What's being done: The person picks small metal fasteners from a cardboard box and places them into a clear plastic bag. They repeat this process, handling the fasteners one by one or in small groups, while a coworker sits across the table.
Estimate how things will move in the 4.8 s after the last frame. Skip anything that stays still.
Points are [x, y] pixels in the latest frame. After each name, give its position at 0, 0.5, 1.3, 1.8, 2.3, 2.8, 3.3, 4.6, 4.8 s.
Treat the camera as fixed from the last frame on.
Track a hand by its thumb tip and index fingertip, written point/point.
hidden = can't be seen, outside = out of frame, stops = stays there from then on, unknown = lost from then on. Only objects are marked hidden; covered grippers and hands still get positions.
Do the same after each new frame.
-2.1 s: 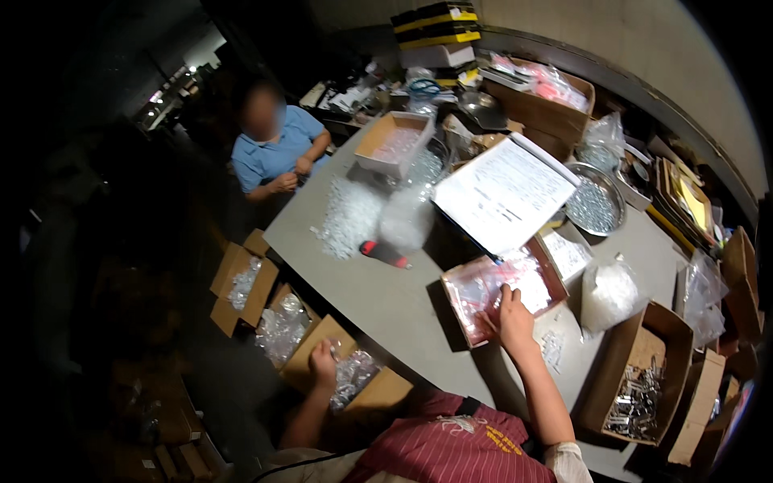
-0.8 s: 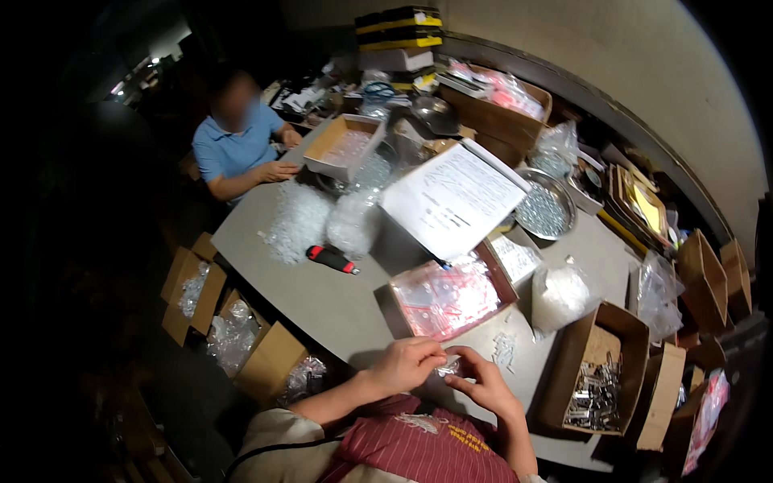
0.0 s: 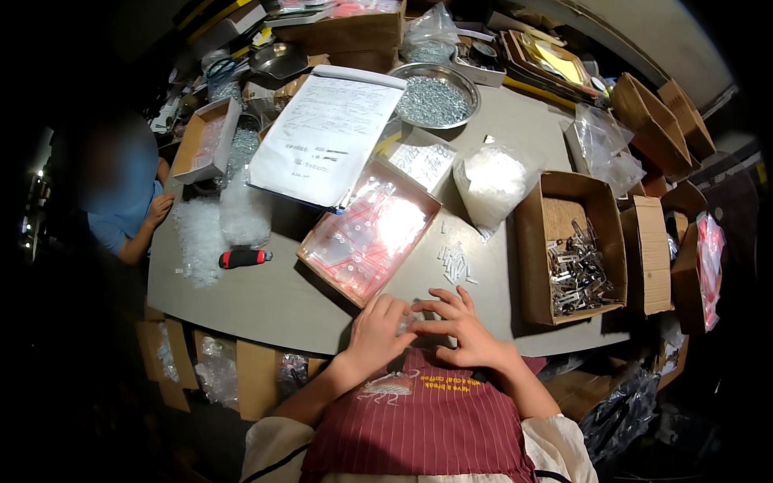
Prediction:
small clear zip bag: [408, 321] [421, 322] [428, 300] [444, 308] [417, 308] [419, 313] [434, 302] [423, 298] [424, 303]
flat metal fastener: hidden hidden hidden hidden hidden hidden [504, 258] [430, 310] [423, 312]
left hand: [411, 333]/[406, 313] [420, 323]/[417, 310] [436, 308]/[432, 295] [448, 317]/[451, 293] [434, 314]/[427, 304] [435, 315]/[428, 305] [449, 309]/[443, 298] [423, 291]/[422, 282] [415, 298]/[413, 295]
right hand: [441, 348]/[416, 327] [444, 333]/[431, 316] [469, 288]/[478, 282] [464, 339]/[442, 317] [552, 231]/[557, 222] [569, 227]/[575, 229] [512, 260]/[512, 260] [450, 301]/[447, 292] [435, 305]/[438, 293]

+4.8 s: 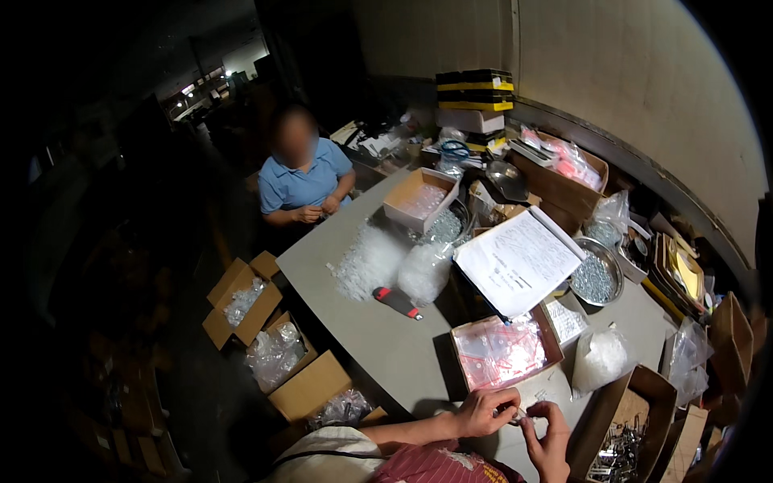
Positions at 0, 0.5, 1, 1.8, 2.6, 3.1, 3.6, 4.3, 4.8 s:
small clear zip bag: [517, 415] [514, 418] [503, 396] [340, 406] [340, 419] [343, 412] [347, 405] [473, 410] [489, 418]
flat metal fastener: [512, 421] [509, 427] [494, 409] hidden hidden hidden hidden [465, 420] [491, 430]
left hand: [513, 409]/[513, 406] [512, 408]/[510, 408] [491, 396]/[502, 397] [335, 405]/[335, 404] [346, 426]/[337, 420] [345, 415]/[346, 408] [360, 410]/[359, 401] [463, 429]/[479, 408] [478, 409]/[483, 400]
right hand: [524, 420]/[532, 413] [524, 427]/[529, 426] [529, 387]/[525, 388] [525, 354]/[525, 353] [518, 368]/[521, 367] [520, 371]/[523, 368] [528, 363]/[531, 353] [498, 396]/[498, 395] [510, 409]/[509, 404]

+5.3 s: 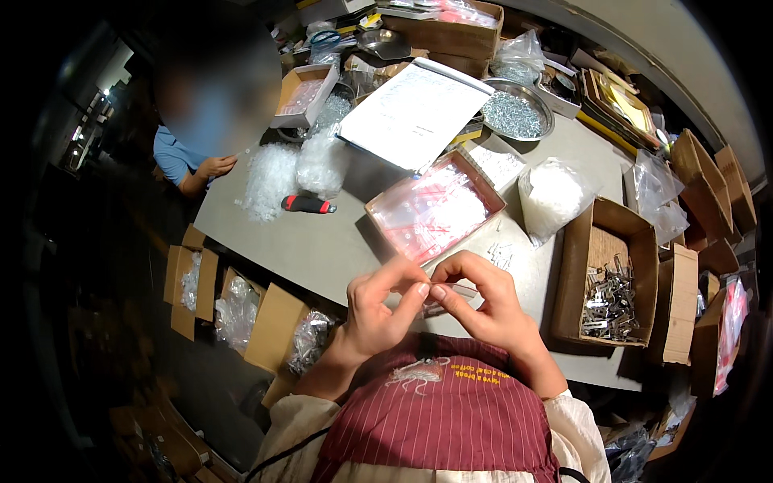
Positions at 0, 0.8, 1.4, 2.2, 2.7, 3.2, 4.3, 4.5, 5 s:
small clear zip bag: [435, 298] [418, 296] [438, 276] [335, 277] [313, 322] hidden hidden hidden hidden
small clear zip bag: hidden hidden hidden hidden [457, 212] [445, 294] [472, 296] [470, 297] [480, 298]
left hand: [421, 284]/[421, 282] [393, 277]/[398, 278] [436, 273]/[438, 290] [334, 280]/[346, 282] [310, 322]/[308, 313] [438, 272]/[448, 268] [472, 300]/[467, 292] [468, 301]/[468, 289] [476, 305]/[479, 292]
right hand: [441, 291]/[442, 278] [456, 295]/[460, 290] [462, 275]/[462, 267] [463, 235]/[465, 231] [460, 222]/[456, 208] [476, 299]/[464, 279] [506, 272]/[514, 278] [519, 293]/[524, 291] [523, 295]/[526, 291]

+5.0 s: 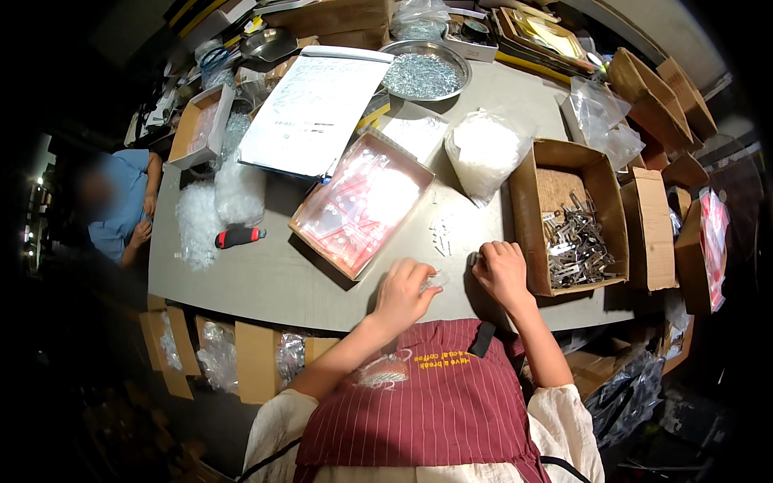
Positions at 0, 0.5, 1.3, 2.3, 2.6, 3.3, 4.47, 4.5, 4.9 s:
small clear zip bag: [435, 280] [436, 289] [438, 285] [443, 312] [444, 312] [457, 303] [512, 254] [513, 256] [503, 300]
flat metal fastener: hidden hidden hidden hidden [560, 191] [565, 183] [516, 268] [517, 271] [506, 311]
left hand: [434, 288]/[432, 274] [434, 292]/[441, 272] [452, 292]/[447, 277] [458, 308]/[451, 298] [459, 307]/[452, 296] [473, 300]/[465, 290] [496, 259]/[496, 244] [495, 258]/[494, 244] [489, 282]/[485, 281]
right hand: [481, 262]/[483, 257] [458, 312]/[438, 289] [537, 228]/[534, 212] [572, 190]/[572, 189] [568, 193]/[564, 188] [572, 175]/[571, 167] [535, 252]/[535, 236] [535, 253]/[535, 237] [504, 288]/[503, 271]

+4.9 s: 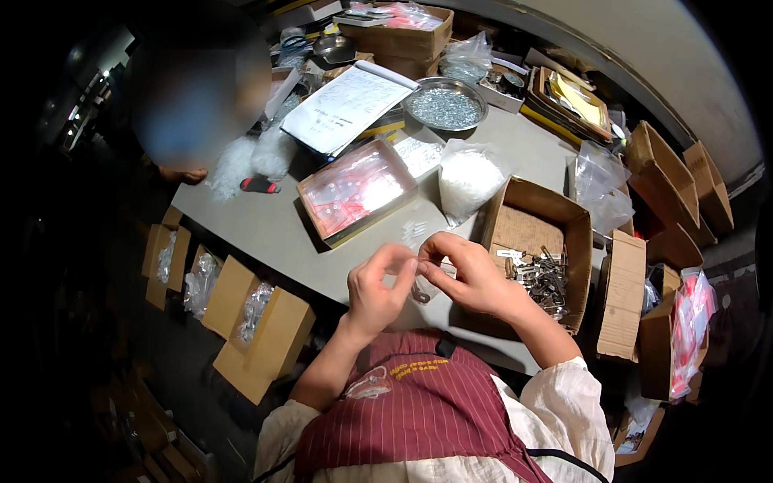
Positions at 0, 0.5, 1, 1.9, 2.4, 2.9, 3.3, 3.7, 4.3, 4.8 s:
small clear zip bag: [419, 281] [381, 277] [257, 290] [246, 295] [243, 300] [246, 306] [250, 319] [253, 333] stops
flat metal fastener: [419, 292] [377, 293] hidden hidden hidden hidden hidden hidden hidden hidden
left hand: [411, 261]/[409, 260] [360, 252]/[365, 253] [251, 275]/[258, 276] [238, 293]/[244, 295] [231, 300]/[238, 299] [233, 300]/[233, 293] [238, 311]/[240, 309] [226, 322]/[234, 322] [234, 316]/[246, 310] [245, 328]/[245, 322]
right hand: [422, 270]/[427, 258] [402, 265]/[410, 263] [364, 207]/[365, 198] [360, 202]/[356, 195] [278, 256]/[275, 241] [251, 292]/[253, 286] [251, 313]/[250, 306] [262, 319]/[265, 312] [263, 306]/[266, 300] [262, 335]/[262, 324]

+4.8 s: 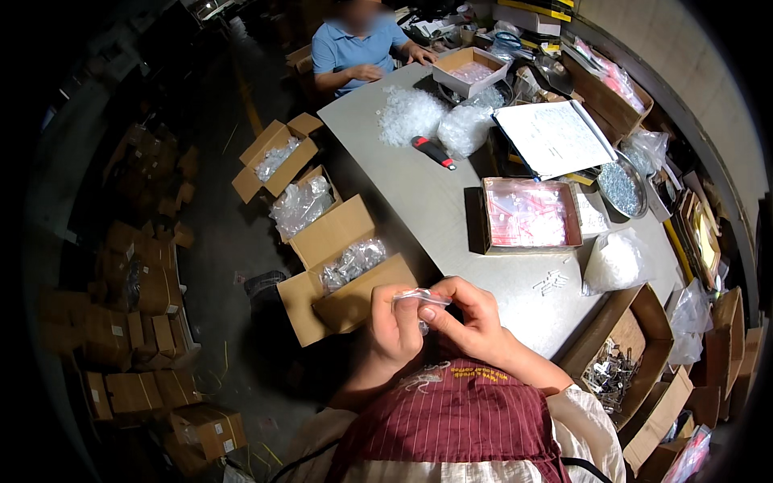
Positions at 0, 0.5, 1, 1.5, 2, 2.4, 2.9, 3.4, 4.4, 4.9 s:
small clear zip bag: [422, 307] [429, 308] [446, 316] [439, 307] [432, 296] [425, 295] [445, 284] [449, 296] [463, 297] [466, 292]
left hand: [410, 298]/[408, 291] [419, 301]/[415, 292] [422, 292]/[426, 289] [424, 286]/[427, 282] [421, 280]/[421, 281] [404, 267]/[410, 273] [421, 265]/[425, 262] [425, 275]/[430, 274] [461, 283]/[459, 294] [458, 279]/[465, 290]
right hand: [425, 314]/[427, 303] [433, 311]/[436, 299] [440, 301]/[443, 289] [440, 291]/[441, 282] [436, 293]/[440, 291] [445, 300]/[447, 295] [441, 300]/[444, 292] [445, 305]/[448, 299] [467, 300]/[474, 302] [479, 287]/[478, 294]

